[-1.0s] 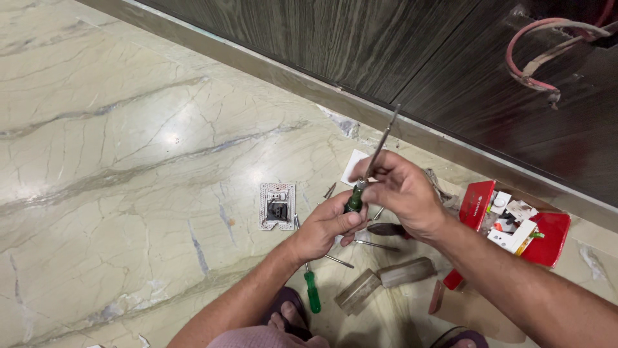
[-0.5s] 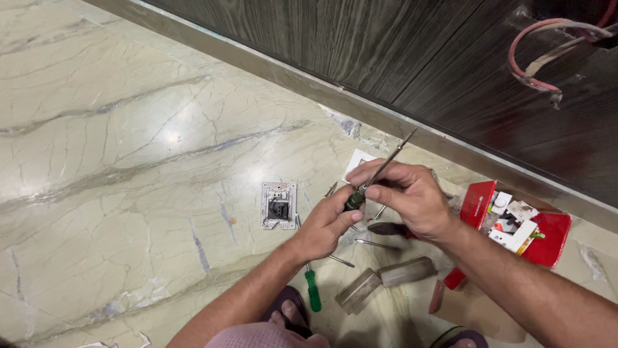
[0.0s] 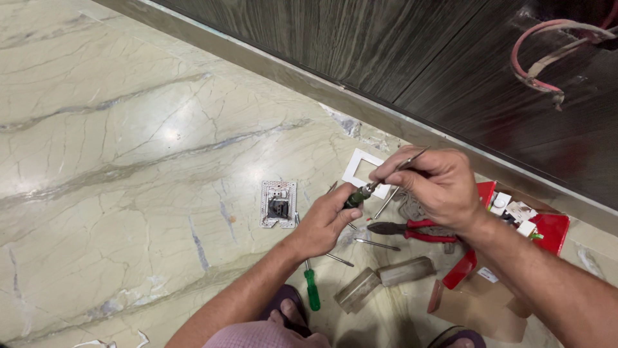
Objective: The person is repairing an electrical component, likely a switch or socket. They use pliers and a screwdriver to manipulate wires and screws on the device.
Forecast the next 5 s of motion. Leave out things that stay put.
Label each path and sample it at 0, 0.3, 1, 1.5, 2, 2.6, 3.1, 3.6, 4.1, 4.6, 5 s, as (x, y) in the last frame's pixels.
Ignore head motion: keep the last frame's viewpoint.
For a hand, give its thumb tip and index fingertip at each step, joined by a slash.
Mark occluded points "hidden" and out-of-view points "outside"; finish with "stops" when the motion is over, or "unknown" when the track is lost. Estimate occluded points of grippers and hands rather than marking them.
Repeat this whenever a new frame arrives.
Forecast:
dark green screwdriver handle: (356, 197) (344, 203) (342, 205) (343, 205) (345, 204) (357, 200) (353, 230) (337, 234) (330, 229) (312, 212) (350, 208)
metal screwdriver shaft: (401, 165) (446, 126) (395, 186) (394, 189) (395, 181) (411, 166) (367, 184) (349, 182) (322, 178) (285, 194) (317, 190)
white switch socket plate with black module: (279, 204) (279, 204) (279, 204) (279, 204) (279, 204) (279, 204) (279, 204) (279, 204) (279, 204) (294, 206) (304, 196)
left hand: (361, 212)/(354, 204) (349, 216)/(339, 225) (353, 216)/(344, 212) (355, 216)/(345, 214) (356, 216)/(345, 215) (370, 211)/(363, 203) (356, 236)/(355, 245) (337, 231)/(337, 254) (304, 249)/(314, 266) (282, 213)/(278, 213) (289, 185)/(318, 183)
right hand: (393, 175)/(381, 173) (430, 132)/(425, 129) (381, 193)/(379, 187) (380, 195)/(375, 189) (380, 188)/(374, 186) (373, 194)/(366, 184) (361, 216)/(351, 214) (345, 215)/(335, 219) (329, 199)/(321, 207) (297, 214)/(299, 210) (331, 218)/(325, 209)

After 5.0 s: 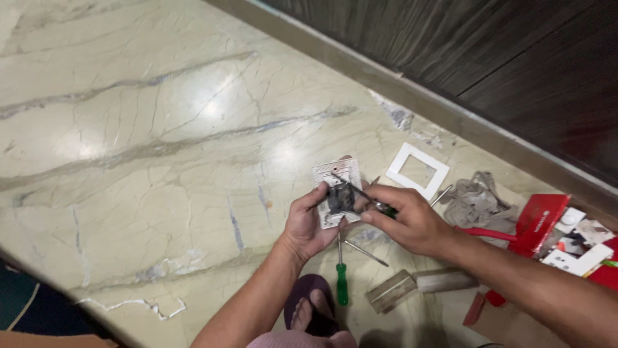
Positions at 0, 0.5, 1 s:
dark green screwdriver handle: (385, 209) (529, 240) (510, 249)
metal screwdriver shaft: (352, 188) (446, 197) (427, 211)
white switch socket plate with black module: (339, 192) (360, 175) (370, 175)
left hand: (324, 180)/(352, 179) (343, 166)/(379, 128) (362, 174)/(388, 131)
right hand: (364, 217)/(359, 207) (512, 252)/(490, 212) (481, 252)/(455, 220)

